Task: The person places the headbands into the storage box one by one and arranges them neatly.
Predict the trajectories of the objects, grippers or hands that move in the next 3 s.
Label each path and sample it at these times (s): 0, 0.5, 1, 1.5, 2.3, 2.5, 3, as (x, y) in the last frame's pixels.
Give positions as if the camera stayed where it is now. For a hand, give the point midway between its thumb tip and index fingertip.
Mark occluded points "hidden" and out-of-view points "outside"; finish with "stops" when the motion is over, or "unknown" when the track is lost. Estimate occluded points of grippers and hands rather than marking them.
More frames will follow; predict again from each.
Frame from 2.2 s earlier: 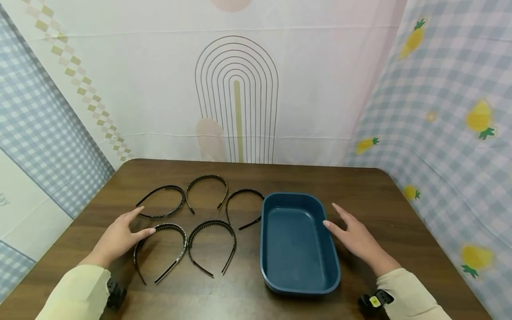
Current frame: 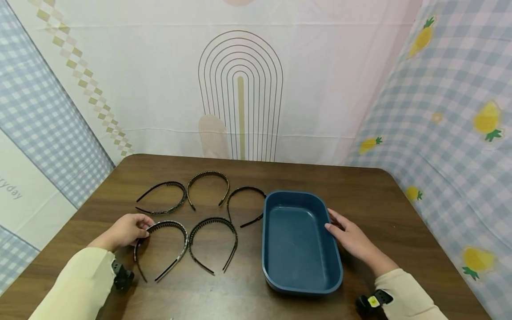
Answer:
black headband with silver decoration: (161, 246) (159, 240) (171, 230) (191, 223) (223, 217) (232, 213) (254, 207)
left hand: (152, 231) (152, 226) (161, 218) (177, 211) (207, 205) (216, 200) (237, 194)

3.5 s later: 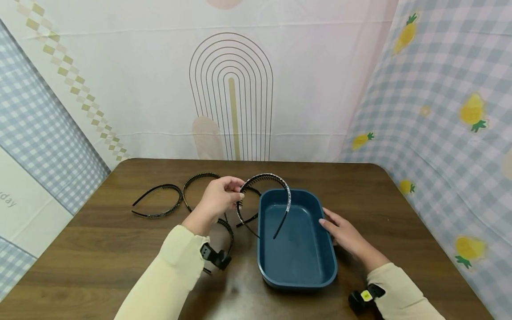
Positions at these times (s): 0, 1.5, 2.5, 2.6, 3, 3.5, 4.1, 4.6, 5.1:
black headband with silver decoration: (264, 203) (293, 213) (296, 228) (296, 228) (297, 231) (297, 234) (293, 245) stops
left hand: (247, 190) (277, 197) (281, 206) (281, 207) (283, 209) (281, 213) (284, 217) (287, 203) (277, 194)

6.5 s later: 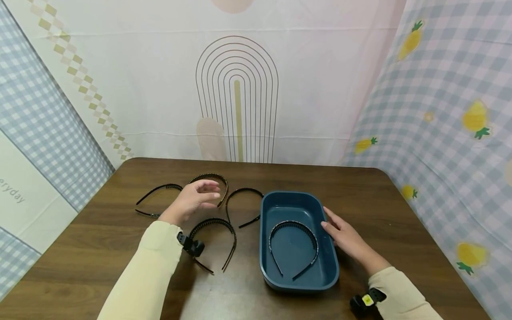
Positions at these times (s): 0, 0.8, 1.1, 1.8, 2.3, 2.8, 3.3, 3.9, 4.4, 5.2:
left hand: (220, 191) (191, 192) (181, 191) (164, 189) (161, 190) (159, 193) (158, 195) (156, 195) (152, 196) (146, 198)

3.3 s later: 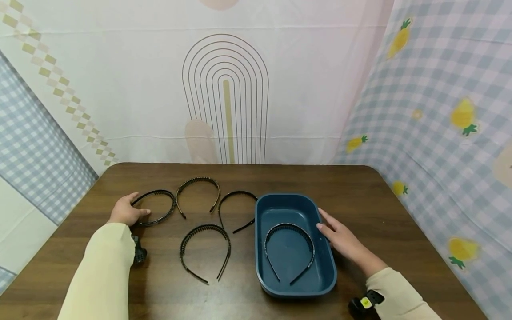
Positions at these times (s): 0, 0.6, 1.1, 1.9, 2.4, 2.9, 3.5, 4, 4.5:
black toothed headband: (153, 207) (153, 207) (153, 208) (152, 210) (151, 213) (154, 207) (157, 200) (170, 190) (179, 186)
left hand: (146, 202) (144, 202) (140, 204) (134, 206) (132, 207) unknown

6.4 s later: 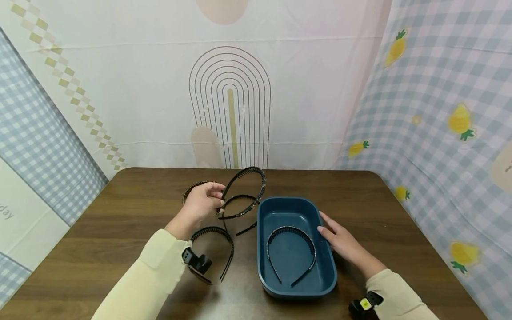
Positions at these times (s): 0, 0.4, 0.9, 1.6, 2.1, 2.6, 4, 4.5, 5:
black toothed headband: (243, 193) (257, 198) (269, 204) (284, 209) (286, 215) (290, 223) (292, 234) (292, 237) (292, 242)
left hand: (226, 195) (239, 201) (251, 205) (264, 210) (265, 213) (269, 216) (275, 219) (277, 222) (281, 223)

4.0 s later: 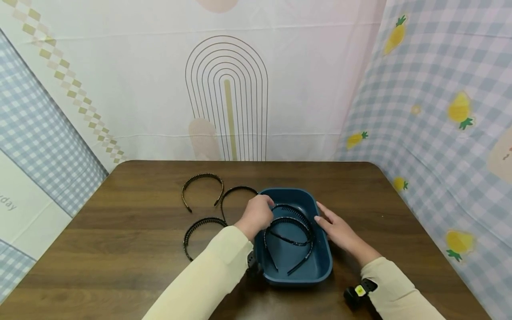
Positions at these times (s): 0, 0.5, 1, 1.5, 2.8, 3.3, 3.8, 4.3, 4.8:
left hand: (273, 210) (274, 214) (278, 214) (270, 201) (218, 201) (211, 205) (207, 210) (206, 218) (204, 221)

